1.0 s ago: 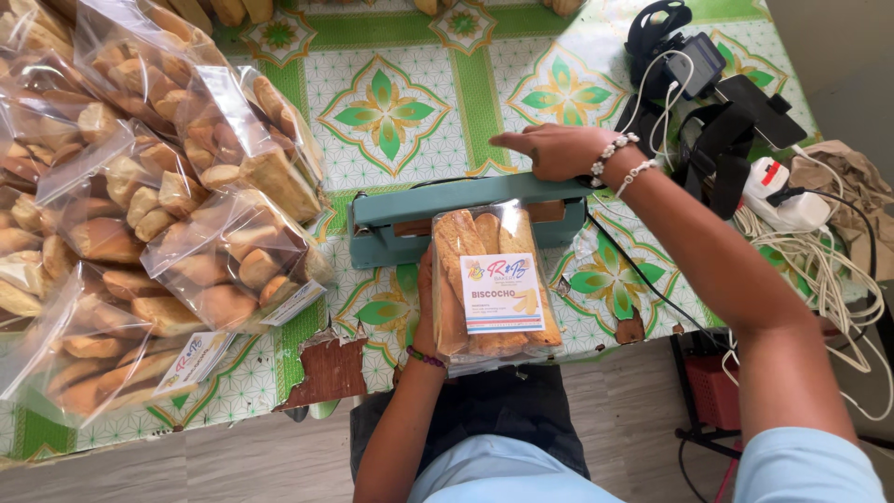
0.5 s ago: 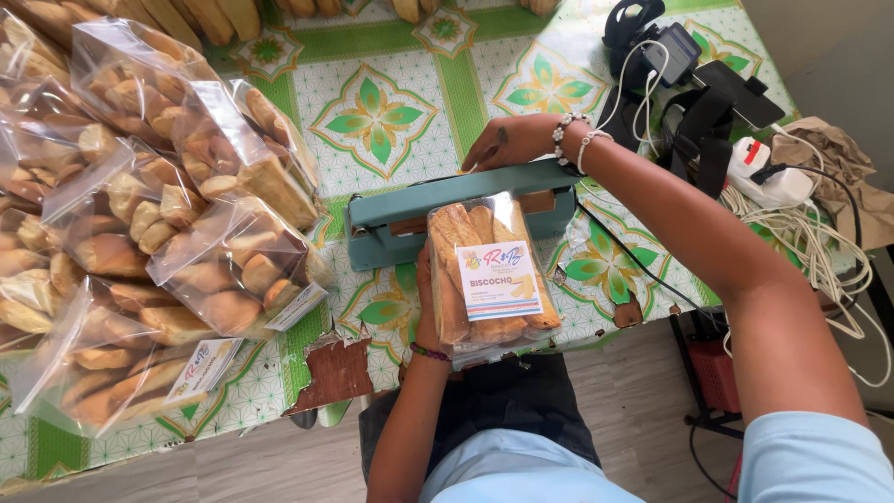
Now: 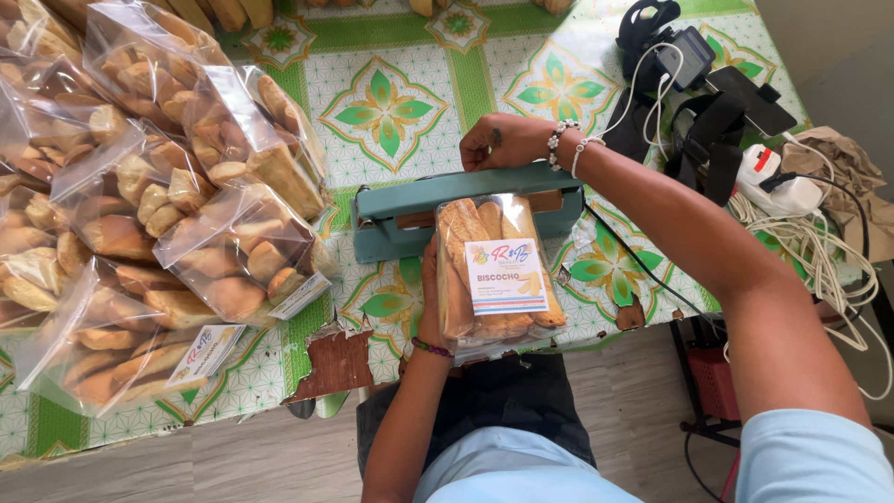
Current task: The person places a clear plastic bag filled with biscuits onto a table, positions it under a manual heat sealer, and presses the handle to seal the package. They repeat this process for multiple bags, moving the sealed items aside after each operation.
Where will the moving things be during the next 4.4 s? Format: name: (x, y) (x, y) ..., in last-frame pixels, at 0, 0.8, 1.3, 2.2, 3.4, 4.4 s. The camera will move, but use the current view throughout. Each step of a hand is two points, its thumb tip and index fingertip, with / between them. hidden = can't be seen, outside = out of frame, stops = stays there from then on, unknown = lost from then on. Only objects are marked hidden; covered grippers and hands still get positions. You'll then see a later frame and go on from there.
clear bag of biscuits with label: (497, 274) (493, 271) (490, 271) (485, 273) (485, 268) (490, 305)
left hand: (439, 237)/(465, 227) (432, 232)/(477, 220) (432, 236)/(454, 225) (427, 236)/(455, 222) (430, 233)/(457, 221) (434, 266)/(480, 241)
right hand: (476, 177)/(473, 173) (507, 190)/(485, 162) (498, 161)/(511, 162) (505, 172)/(512, 164) (510, 169)/(513, 160) (518, 77)/(516, 58)

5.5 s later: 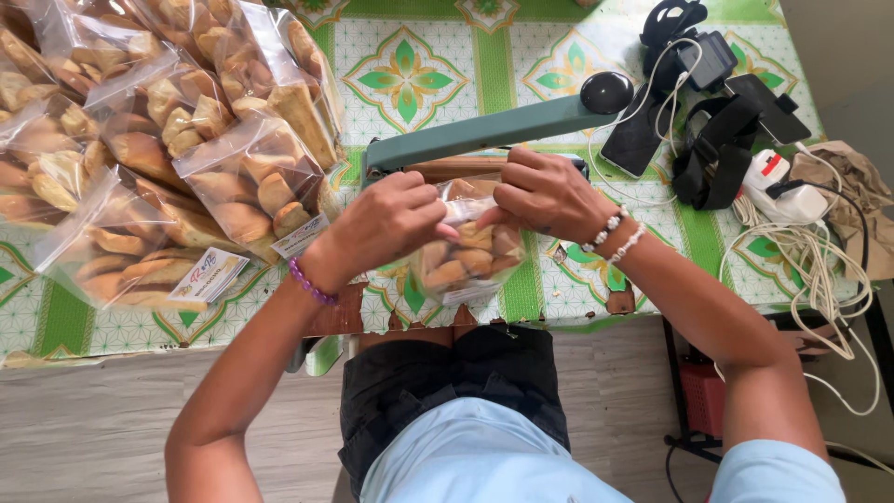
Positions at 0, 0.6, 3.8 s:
clear bag of biscuits with label: (468, 245) (429, 254) hidden
left hand: (455, 238)/(427, 222) (453, 320)/(334, 236) (444, 180)/outside
right hand: (479, 225)/(518, 204) (465, 304)/(441, 255) (520, 236)/(524, 148)

